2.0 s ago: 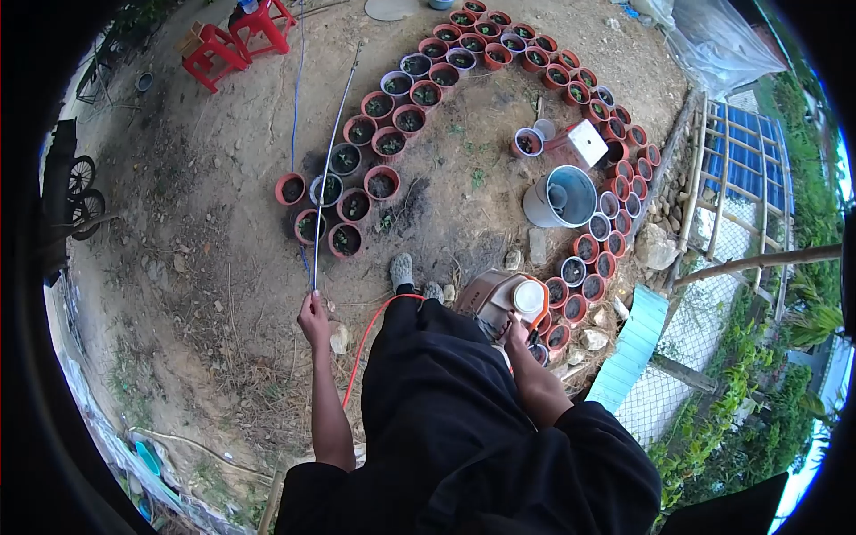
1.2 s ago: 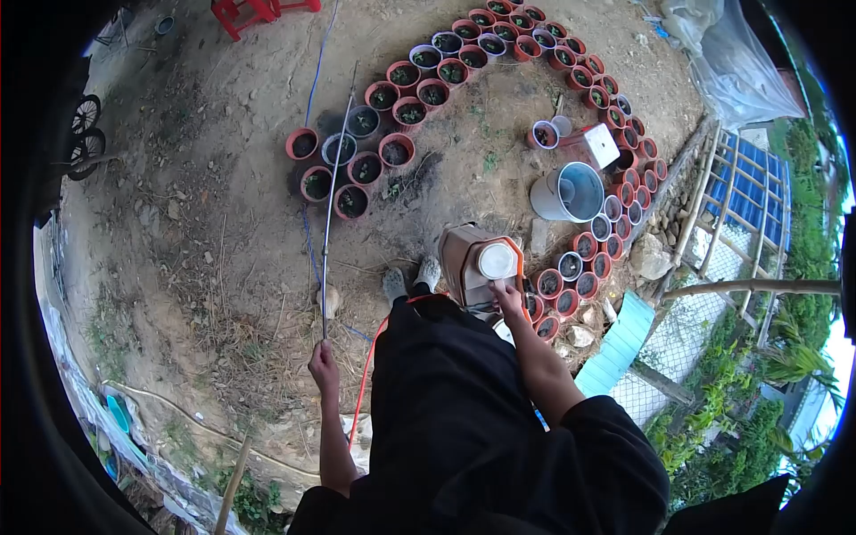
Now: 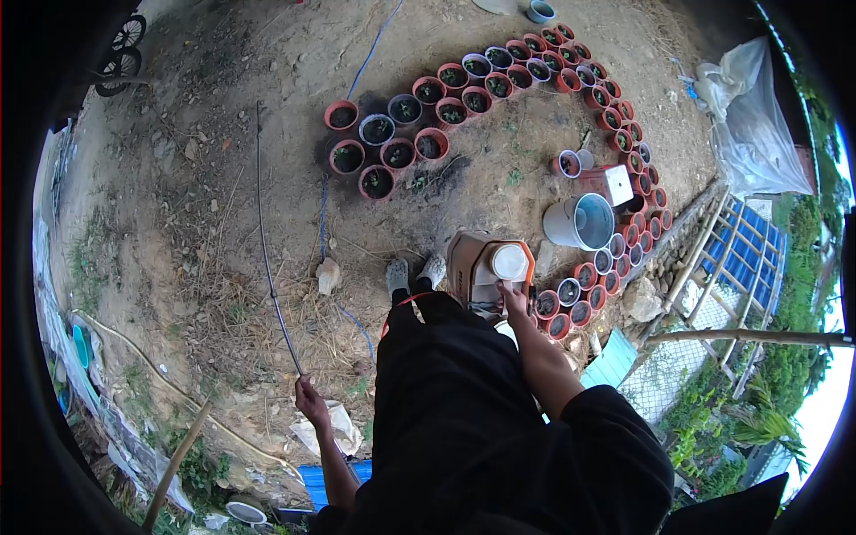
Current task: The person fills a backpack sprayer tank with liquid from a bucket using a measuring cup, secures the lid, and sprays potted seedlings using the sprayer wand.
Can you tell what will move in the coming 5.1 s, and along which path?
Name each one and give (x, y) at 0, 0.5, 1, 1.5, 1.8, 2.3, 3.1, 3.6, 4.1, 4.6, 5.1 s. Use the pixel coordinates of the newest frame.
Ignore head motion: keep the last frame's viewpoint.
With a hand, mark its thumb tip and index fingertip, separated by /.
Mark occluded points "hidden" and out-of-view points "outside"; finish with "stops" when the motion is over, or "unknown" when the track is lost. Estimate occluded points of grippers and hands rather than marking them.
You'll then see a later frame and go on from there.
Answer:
beige and orange backpack sprayer tank: (490, 273) (496, 278) (512, 286) (530, 300) (531, 306) (528, 283) (568, 219) (600, 180) (610, 129) (606, 133) (608, 159)
metal sprayer wand with orange hose: (272, 292) (387, 232) (335, 154) (414, 94) (494, 76) (537, 29) (590, 32) (605, 34) (633, 48) (667, 91) (669, 129)
left hand: (303, 379)/(307, 376) (364, 323)/(364, 323) (325, 258)/(323, 253) (395, 143)/(388, 143) (467, 103)/(460, 104) (516, 43)/(508, 45) (571, 30)/(565, 32) (581, 31)/(574, 36) (614, 37)/(609, 40) (648, 73)/(642, 75) (657, 106)/(650, 108)
right hand: (498, 284)/(500, 289) (502, 287)/(505, 294) (514, 297)/(515, 302) (525, 306)/(523, 311) (527, 314)/(524, 319) (528, 292)/(524, 299) (572, 224)/(565, 231) (602, 165)/(595, 179) (614, 114)/(606, 131) (615, 123)/(602, 134) (619, 149)/(603, 158)

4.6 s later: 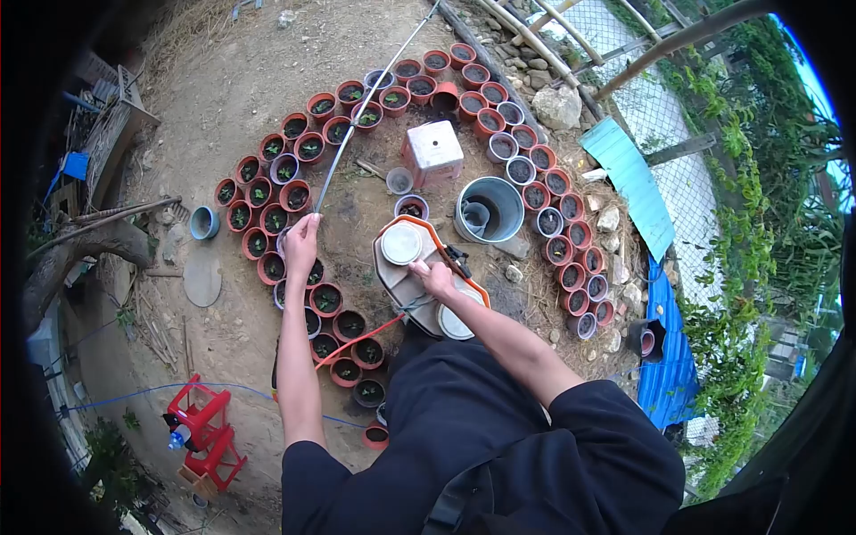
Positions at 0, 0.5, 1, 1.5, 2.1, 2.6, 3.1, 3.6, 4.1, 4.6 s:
beige and orange backpack sprayer tank: (425, 278) (464, 289) (487, 307) (494, 316) (482, 302) (467, 297) (448, 292) (442, 301) (459, 324) (451, 317)
metal sprayer wand with orange hose: (334, 163) (407, 166) (477, 226) (535, 290) (490, 211) (383, 163) (299, 248) (298, 358) (385, 434) (452, 438)
left hand: (316, 216)/(317, 217) (376, 203)/(376, 204) (437, 249)/(431, 248) (522, 290)/(516, 285) (475, 221)/(470, 218) (374, 193)/(370, 194) (303, 283)/(302, 282) (326, 401)/(326, 396) (426, 467)/(424, 462) (525, 449)/(525, 445)
right hand: (409, 266)/(422, 274) (453, 274)/(460, 286) (482, 292)/(483, 301) (493, 300)/(492, 309) (479, 288)/(482, 298) (456, 286)/(464, 290) (434, 286)/(446, 290) (427, 290)/(438, 296) (441, 304)/(452, 309) (425, 299)/(437, 299)

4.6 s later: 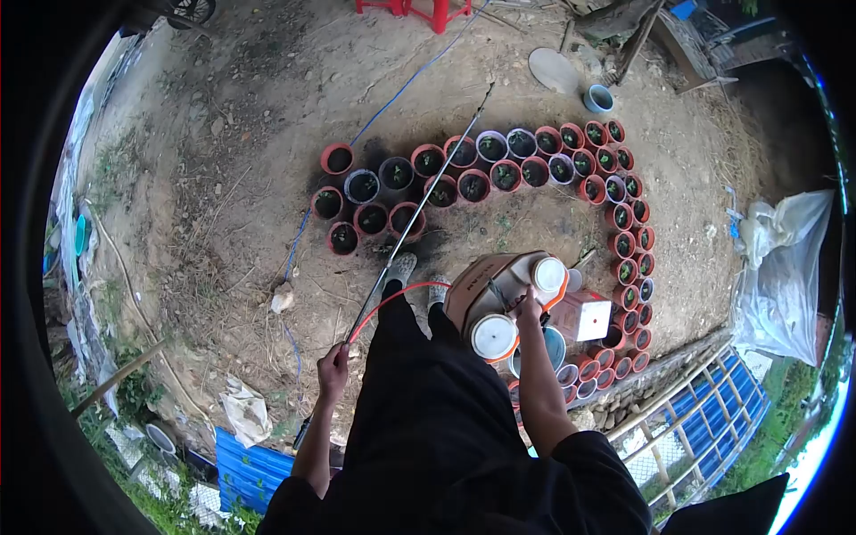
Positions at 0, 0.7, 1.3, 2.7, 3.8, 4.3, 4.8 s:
beige and orange backpack sprayer tank: (506, 301) (452, 259) (333, 215) (249, 143) stops
metal sprayer wand with orange hose: (391, 261) (306, 332) (193, 302) (140, 114) (226, 73) (253, 79) (255, 85)
left hand: (346, 347)/(348, 346) (333, 414)/(337, 409) (199, 354)/(203, 350) (123, 146)/(126, 149) (207, 77)/(206, 79) (230, 79)/(228, 81) (233, 84)/(232, 85)
right hand: (531, 283)/(525, 293) (436, 237)/(443, 248) (291, 186)/(297, 193) (223, 117)/(227, 121) (240, 76)/(244, 75) (283, 118)/(287, 119) (281, 120)/(283, 122)

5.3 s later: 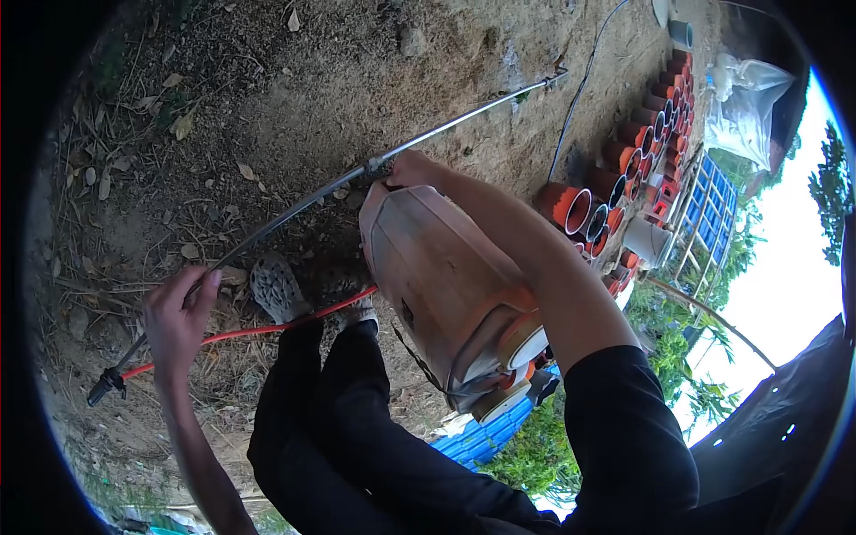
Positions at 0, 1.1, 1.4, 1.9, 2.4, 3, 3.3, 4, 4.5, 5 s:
beige and orange backpack sprayer tank: (448, 294) (448, 294) (448, 294) (448, 294) (438, 324) (420, 442) (375, 473) (301, 475) stops
metal sprayer wand with orange hose: (328, 190) (349, 206) (402, 244) (394, 293) (417, 313) (513, 430) (497, 476) outside outside (338, 533)
left hand: (213, 272)/(207, 274) (226, 362)/(216, 372) (311, 472)/(293, 461) (361, 527)/(334, 512) outside/(340, 521) outside (503, 520)/(491, 518) (436, 518)/(435, 512) (396, 528)/(398, 520) (370, 518)/(364, 516)
right hand: (394, 187)/(393, 184) (383, 216)/(387, 201) (449, 317)/(442, 287) (508, 411)/(546, 387) (516, 391)/(507, 377) (470, 485)/(455, 486) (414, 502)/(400, 507) (333, 509)/(319, 507) (324, 532)/(317, 526) outside

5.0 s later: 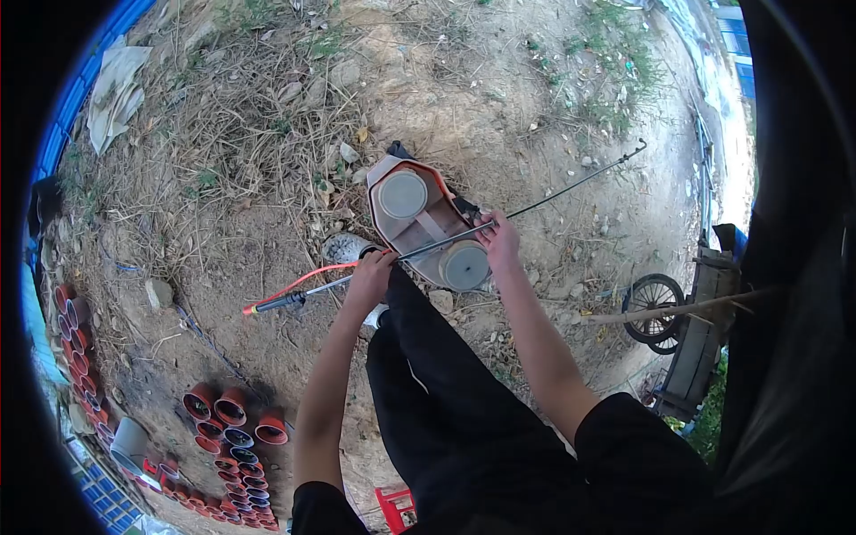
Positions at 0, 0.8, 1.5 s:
metal sprayer wand with orange hose: (441, 242) (418, 230) (358, 252)
left hand: (392, 267)/(396, 257) (368, 285)/(347, 260) (395, 426)/(376, 420)
right hand: (495, 214)/(490, 215) (494, 257)/(485, 259) (411, 369)/(428, 343)

